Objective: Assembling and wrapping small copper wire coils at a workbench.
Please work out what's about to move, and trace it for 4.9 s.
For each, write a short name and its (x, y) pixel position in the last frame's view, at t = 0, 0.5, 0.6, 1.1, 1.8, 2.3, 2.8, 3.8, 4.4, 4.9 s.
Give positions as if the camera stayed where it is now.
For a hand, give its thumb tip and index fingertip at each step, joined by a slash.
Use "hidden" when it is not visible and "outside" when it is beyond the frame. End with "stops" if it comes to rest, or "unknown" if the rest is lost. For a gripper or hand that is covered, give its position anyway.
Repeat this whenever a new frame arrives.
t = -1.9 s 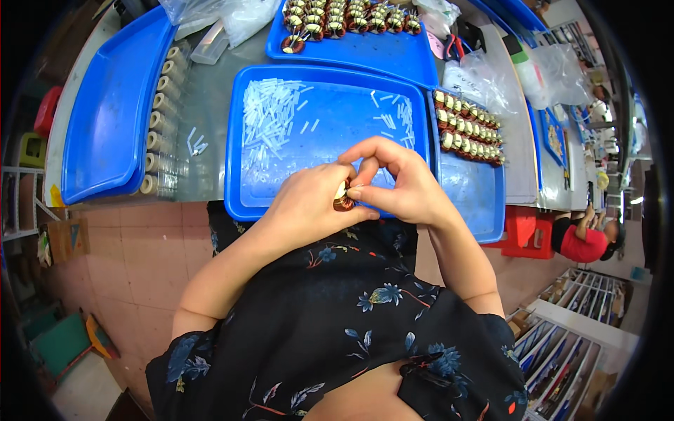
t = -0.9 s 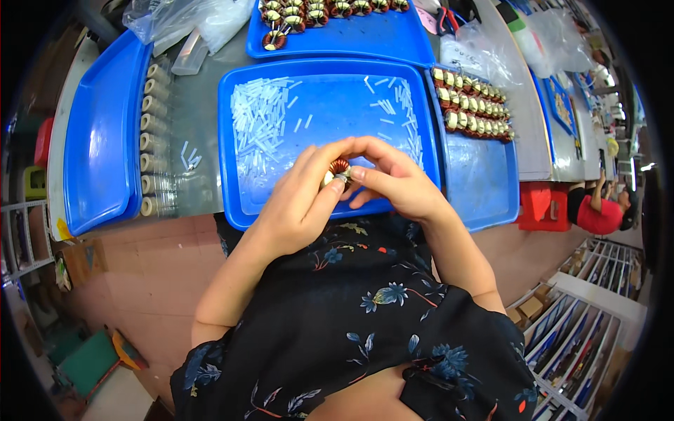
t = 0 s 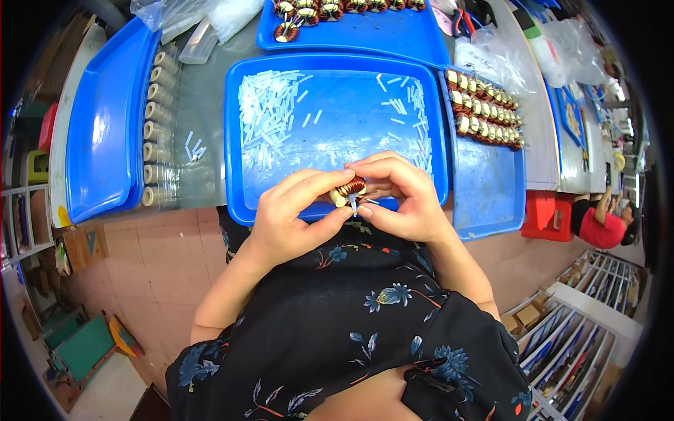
copper wire toroidal coil: (348, 191) (348, 192) (348, 191) (346, 188) (325, 158) (330, 156) (336, 156) (326, 199) (328, 184) (326, 183)
left hand: (345, 206)/(348, 170) (341, 204)/(350, 172) (341, 203)/(350, 171) (340, 197)/(350, 166) (311, 162)/(317, 135) (320, 164)/(314, 148) (328, 168)/(330, 158) (320, 194)/(315, 190) (349, 201)/(335, 159) (342, 186)/(323, 163)
right hand: (359, 208)/(351, 168) (359, 204)/(352, 170) (359, 203)/(353, 169) (358, 197)/(353, 168) (357, 160)/(351, 118) (336, 171)/(331, 130) (337, 166)/(315, 160) (322, 215)/(326, 202) (358, 156)/(341, 181) (342, 164)/(336, 169)

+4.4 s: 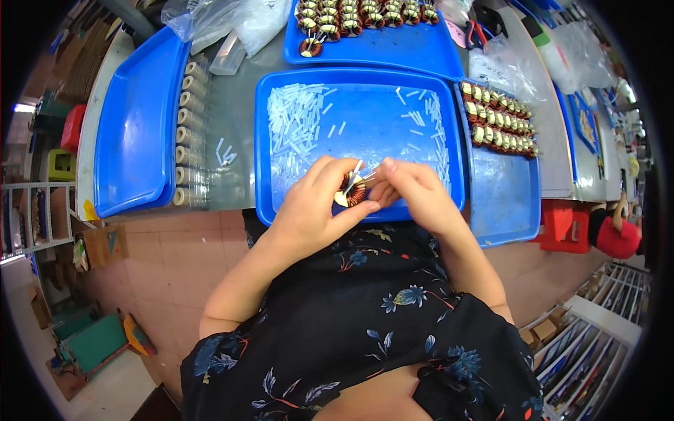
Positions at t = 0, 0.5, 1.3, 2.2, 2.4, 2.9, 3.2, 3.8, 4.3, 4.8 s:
copper wire toroidal coil: (352, 191) (350, 189) (351, 188) (345, 174) (340, 175) (348, 185) (348, 179) (355, 193) (361, 195) (373, 198)
left hand: (371, 206)/(359, 167) (365, 192)/(347, 170) (364, 191)/(347, 171) (353, 173)/(339, 155) (362, 172)/(336, 156) (367, 181)/(345, 163) (364, 177)/(344, 162) (371, 199)/(359, 174) (378, 200)/(367, 175) (386, 205)/(377, 187)
right hand: (379, 164)/(363, 188) (365, 172)/(360, 176) (360, 176)/(363, 181) (343, 190)/(354, 190) (339, 199)/(347, 191) (366, 188)/(362, 178) (348, 209)/(350, 196) (368, 191)/(366, 181) (372, 201)/(371, 195) (377, 204)/(373, 196)

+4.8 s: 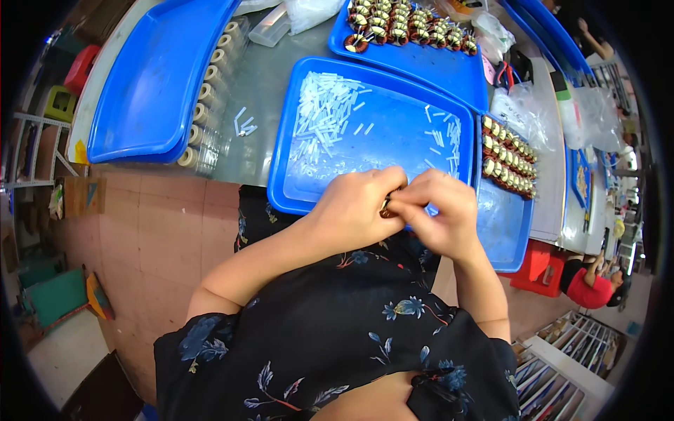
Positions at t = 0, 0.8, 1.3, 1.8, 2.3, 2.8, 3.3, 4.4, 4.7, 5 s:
copper wire toroidal coil: (390, 204) (332, 202) (326, 192) (355, 192) (355, 200) (348, 197) (355, 194) (358, 189) stops
small translucent plastic sleeve: hidden hidden (345, 138) (373, 169) (368, 180) (362, 187) (364, 194) hidden hidden hidden
left hand: (397, 213)/(394, 194) (348, 217)/(345, 194) (346, 208)/(346, 173) (359, 189)/(362, 184) (361, 190)/(365, 193) (362, 199)/(361, 192) (371, 215)/(370, 172) (369, 189)/(361, 173) (365, 191)/(361, 173) (358, 191)/(359, 173)
right hand: (394, 210)/(394, 202) (347, 146)/(342, 138) (354, 144)/(350, 135) (381, 170)/(376, 156) (376, 178)/(372, 164) (375, 182)/(371, 175) (376, 196)/(375, 189) (375, 206)/(369, 204) (372, 201)/(369, 196) (366, 193)/(366, 190)

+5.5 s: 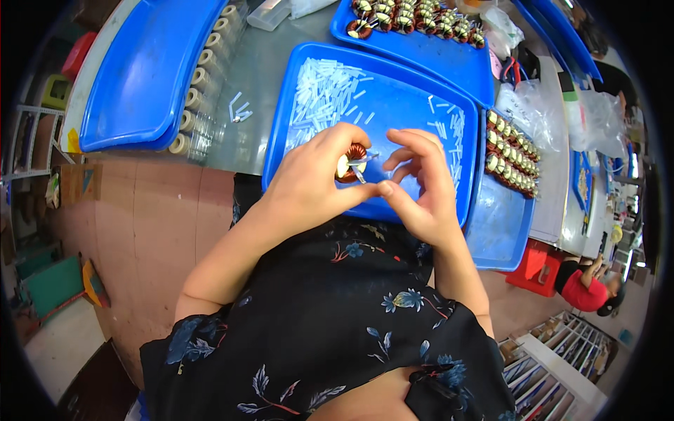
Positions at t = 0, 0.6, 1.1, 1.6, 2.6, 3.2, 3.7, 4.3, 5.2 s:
copper wire toroidal coil: (351, 163) (361, 174) (360, 179) (359, 181) (367, 156) (374, 175) (353, 153) (355, 157) (344, 179)
left hand: (367, 180)/(363, 146) (356, 191)/(364, 154) (352, 196)/(361, 161) (350, 193)/(359, 164) (381, 174)/(369, 127) (379, 191)/(382, 155) (374, 158)/(375, 140) (344, 120)/(382, 149) (362, 209)/(356, 167)
right hand: (377, 183)/(384, 139) (373, 189)/(377, 153) (368, 200)/(373, 163) (365, 197)/(372, 166) (383, 167)/(388, 157) (391, 151)/(389, 135) (396, 138)/(389, 119) (383, 149)/(377, 152) (361, 190)/(373, 178)

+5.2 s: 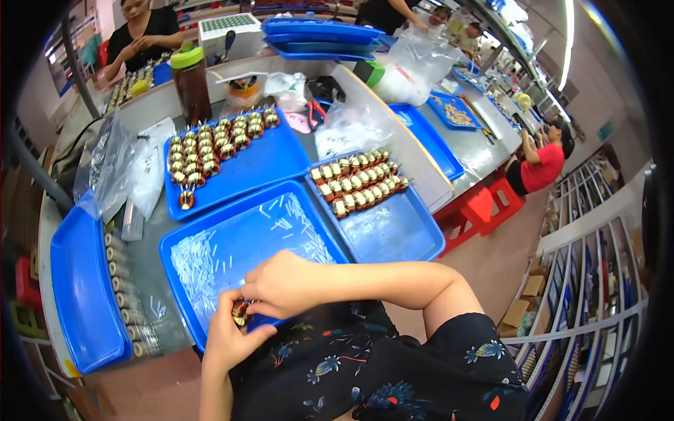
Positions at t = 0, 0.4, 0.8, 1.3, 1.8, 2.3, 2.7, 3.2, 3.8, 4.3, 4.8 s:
copper wire toroidal coil: (241, 313) (255, 307) (252, 309) (251, 303) (254, 298) (243, 296) (258, 311) (251, 317) (219, 326) (229, 321) (248, 315)
left hand: (269, 321)/(246, 298) (263, 310)/(247, 288) (268, 308)/(250, 291) (262, 300)/(244, 292) (259, 299)/(245, 293) (263, 297)/(242, 278) (287, 319)/(266, 302) (277, 319)/(258, 305) (224, 315)/(226, 309) (211, 303)/(227, 306) (233, 294)/(247, 300)
right hand: (255, 312)/(258, 298) (264, 315)/(265, 302) (259, 309)/(274, 302) (257, 302)/(272, 294) (258, 301)/(272, 296) (259, 294)/(258, 291) (269, 303)/(265, 299) (258, 308)/(258, 305) (296, 216)/(295, 212) (285, 221)/(289, 215) (244, 269)/(235, 259)

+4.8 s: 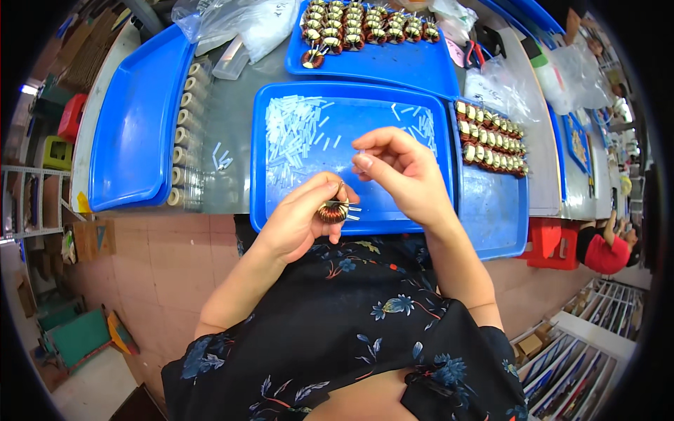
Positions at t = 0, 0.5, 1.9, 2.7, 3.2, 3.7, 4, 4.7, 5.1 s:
copper wire toroidal coil: (333, 210) (337, 212) (333, 206) (340, 210) (343, 218) (351, 195) stops
small translucent plastic sleeve: (359, 153) (347, 179) (349, 191) (347, 209) (342, 214) hidden hidden hidden hidden
left hand: (328, 180)/(341, 195) (337, 184)/(348, 195) (360, 221)/(347, 183) (349, 217)/(352, 175) (356, 224)/(353, 192) (371, 213)/(353, 174) (349, 210)/(358, 177) (346, 216)/(354, 183) (343, 213)/(353, 181)
right hand: (362, 159)/(355, 143) (352, 170)/(348, 158) (362, 185)/(357, 178) (360, 212)/(352, 201) (356, 210)/(349, 192) (371, 204)/(355, 175) (367, 202)/(361, 173) (364, 214)/(359, 183) (362, 210)/(356, 176)

